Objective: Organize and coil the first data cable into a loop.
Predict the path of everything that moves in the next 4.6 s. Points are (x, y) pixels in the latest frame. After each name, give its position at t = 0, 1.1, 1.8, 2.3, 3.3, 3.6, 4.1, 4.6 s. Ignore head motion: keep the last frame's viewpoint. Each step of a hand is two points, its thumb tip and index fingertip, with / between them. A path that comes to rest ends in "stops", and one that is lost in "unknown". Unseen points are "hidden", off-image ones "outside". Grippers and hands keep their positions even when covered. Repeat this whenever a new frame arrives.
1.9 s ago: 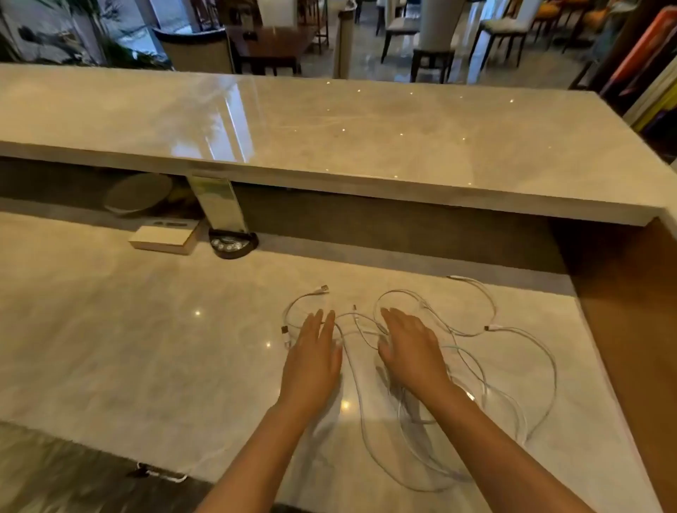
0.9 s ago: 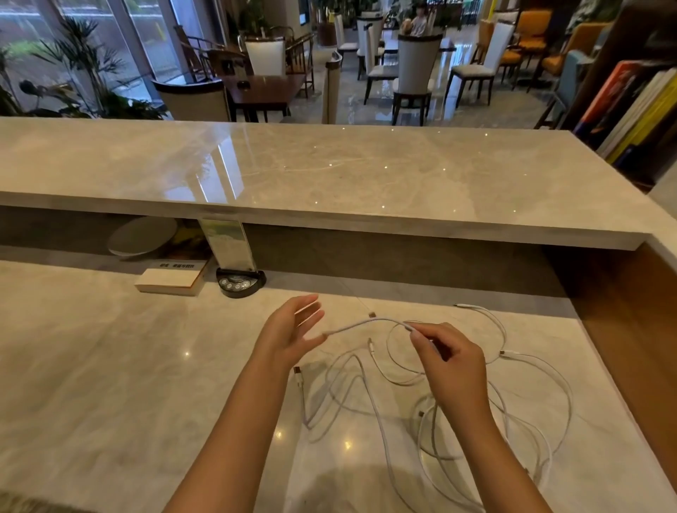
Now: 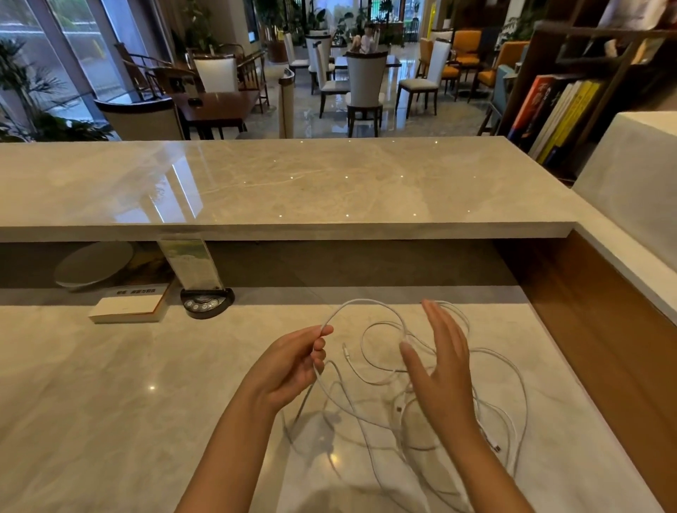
white data cable: (354, 360) (388, 415) (404, 380) (397, 375) (403, 386) (408, 379) (409, 380) (398, 343)
left hand: (324, 330)/(336, 329) (380, 348)/(390, 352) (375, 341)/(393, 352) (379, 338)/(392, 350) (378, 354)/(396, 366) (385, 358)/(402, 356) (388, 355)/(401, 364) (375, 330)/(394, 334)
right hand: (396, 338)/(409, 303) (398, 401)/(385, 401) (405, 347)/(423, 287) (411, 356)/(400, 325) (413, 357)/(404, 344) (417, 337)/(413, 329) (433, 331)/(429, 329) (414, 328)/(391, 330)

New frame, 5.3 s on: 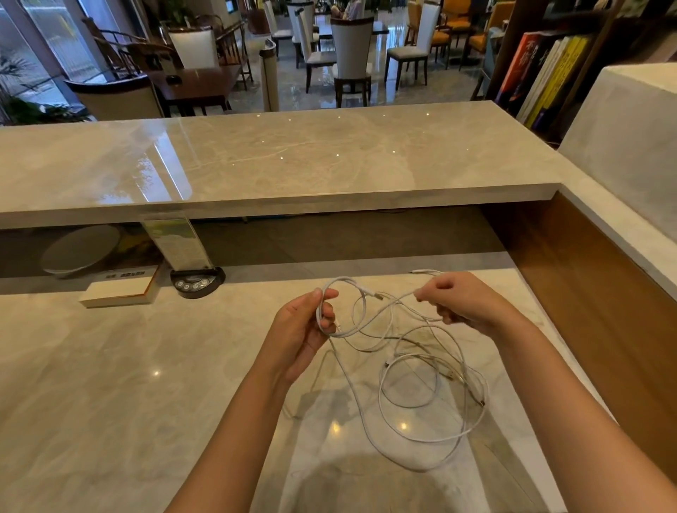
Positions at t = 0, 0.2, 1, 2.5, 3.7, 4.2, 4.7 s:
white data cable: (354, 311) (362, 318) (341, 306) (340, 321) (339, 299) (350, 331) (358, 332)
left hand: (320, 290)/(338, 294) (335, 302)/(350, 308) (330, 299)/(347, 289) (336, 310)/(354, 305) (315, 293)/(319, 302) (334, 313)/(329, 322) (341, 314)/(338, 324)
right hand: (414, 295)/(417, 306) (402, 276)/(405, 284) (344, 321)/(324, 291) (351, 313)/(336, 296) (378, 351)/(368, 362) (398, 351)/(384, 349) (365, 338)/(372, 322)

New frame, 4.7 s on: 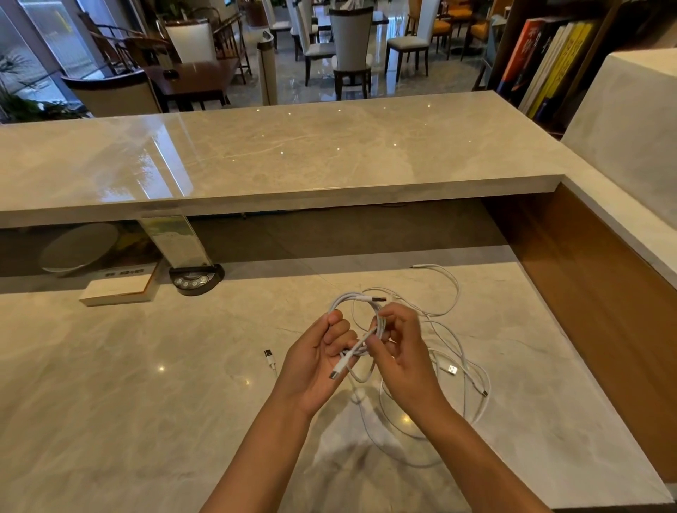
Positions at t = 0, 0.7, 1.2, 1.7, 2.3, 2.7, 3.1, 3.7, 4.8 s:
white data cable: (355, 329) (384, 329) (376, 344) (371, 350) (369, 352) (372, 340) (360, 347) (368, 349) (300, 382)
left hand: (339, 311)/(336, 321) (358, 317)/(377, 316) (361, 321)/(361, 335) (363, 321)/(367, 336) (364, 320)/(379, 340) (354, 339)/(365, 309) (332, 306)/(350, 305) (353, 332)/(360, 315) (274, 388)/(281, 353)
right hand: (363, 336)/(369, 320) (458, 288)/(449, 277) (414, 326)/(405, 334) (380, 328)/(374, 330) (377, 333)/(368, 312) (382, 324)/(373, 320) (374, 338)/(365, 325) (371, 331)/(370, 341) (311, 376)/(311, 371)

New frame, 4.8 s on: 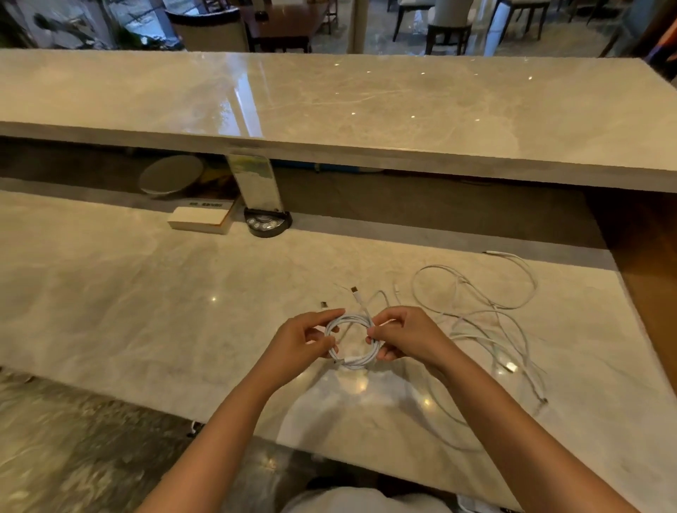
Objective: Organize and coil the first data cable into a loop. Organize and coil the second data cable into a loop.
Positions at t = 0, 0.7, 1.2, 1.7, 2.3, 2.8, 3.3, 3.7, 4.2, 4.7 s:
white data cable: (352, 338) (260, 376) (267, 376) (275, 370) stops
white data cable: (429, 391) (429, 391) (341, 359) (368, 349) (421, 320) (466, 298) (466, 268) (455, 243) (503, 298) (504, 295)
left hand: (327, 338)/(339, 307) (277, 402)/(274, 376) (268, 407)/(276, 389) (327, 342)/(348, 349) (407, 291)/(421, 287) (440, 266)/(460, 267) (437, 283)/(453, 292) (407, 222)/(428, 222) (470, 281)/(505, 289) (458, 275)/(482, 278)
right hand: (363, 335)/(365, 331) (286, 373)/(288, 360) (309, 374)/(311, 364) (372, 332)/(361, 326) (445, 299)/(445, 267) (493, 236)/(478, 227) (599, 156)/(593, 144) (576, 221)/(583, 222) (479, 253)/(485, 264) (482, 273)/(501, 213)

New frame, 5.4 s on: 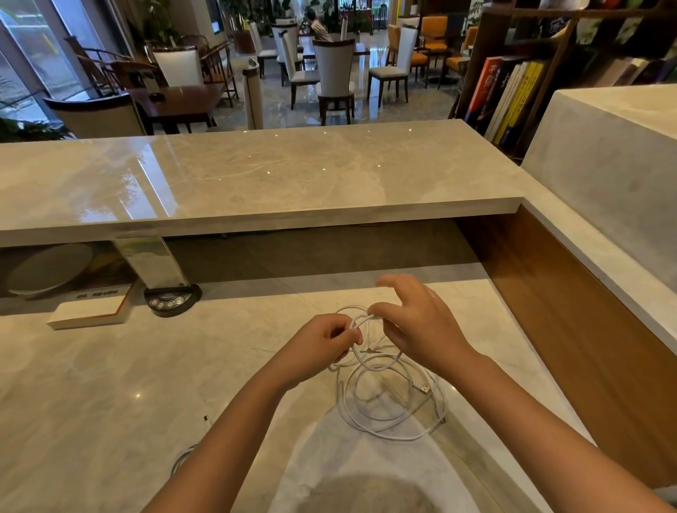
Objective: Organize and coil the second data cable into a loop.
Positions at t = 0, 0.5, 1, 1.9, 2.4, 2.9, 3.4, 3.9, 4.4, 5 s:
white data cable: (374, 346) (365, 339) (367, 333) (280, 289) (324, 317) (361, 305) (360, 291) (366, 337) (356, 332) (332, 337)
left hand: (356, 328)/(362, 343) (340, 315)/(357, 310) (341, 313)/(355, 322) (238, 258)/(248, 251) (203, 297)/(211, 291) (271, 313)/(280, 309) (274, 317)/(283, 312) (348, 355)/(358, 359) (321, 325)/(334, 329) (314, 306)/(324, 303)
right hand: (383, 320)/(371, 311) (368, 317)/(367, 302) (381, 295)/(376, 294) (355, 397)/(369, 407) (446, 299)/(444, 317) (407, 250)/(398, 248) (408, 229)/(407, 219) (388, 300)/(388, 286) (393, 310)/(394, 295) (341, 373)/(344, 363)

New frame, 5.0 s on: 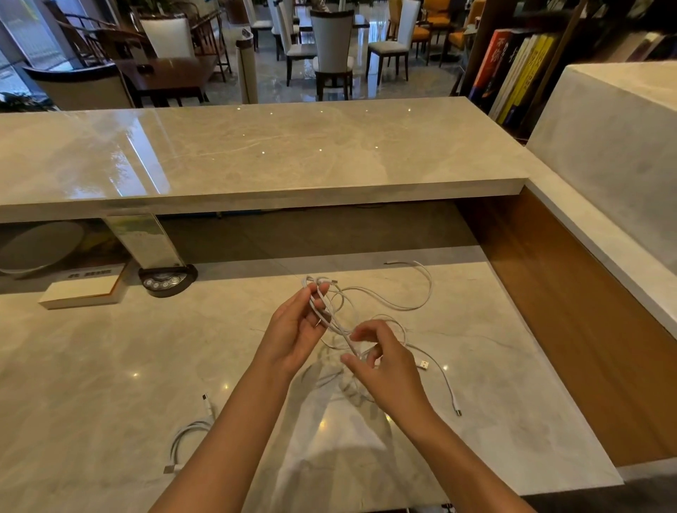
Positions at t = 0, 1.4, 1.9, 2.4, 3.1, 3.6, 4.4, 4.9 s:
white data cable: (333, 317) (319, 316) (330, 336) (335, 332) (305, 319) (313, 296) (316, 318) (306, 316)
left hand: (314, 287)/(325, 283) (297, 305)/(313, 303) (298, 318)/(316, 326) (319, 321)/(334, 325) (267, 292)/(279, 286) (251, 284)/(255, 277) (299, 295)/(301, 294) (277, 298)/(299, 293)
right hand: (341, 353)/(345, 344) (329, 358)/(324, 358) (376, 321)/(381, 327) (340, 307)/(330, 318) (348, 325)/(342, 339) (411, 310)/(411, 314) (319, 368)/(303, 369) (391, 348)/(386, 363)

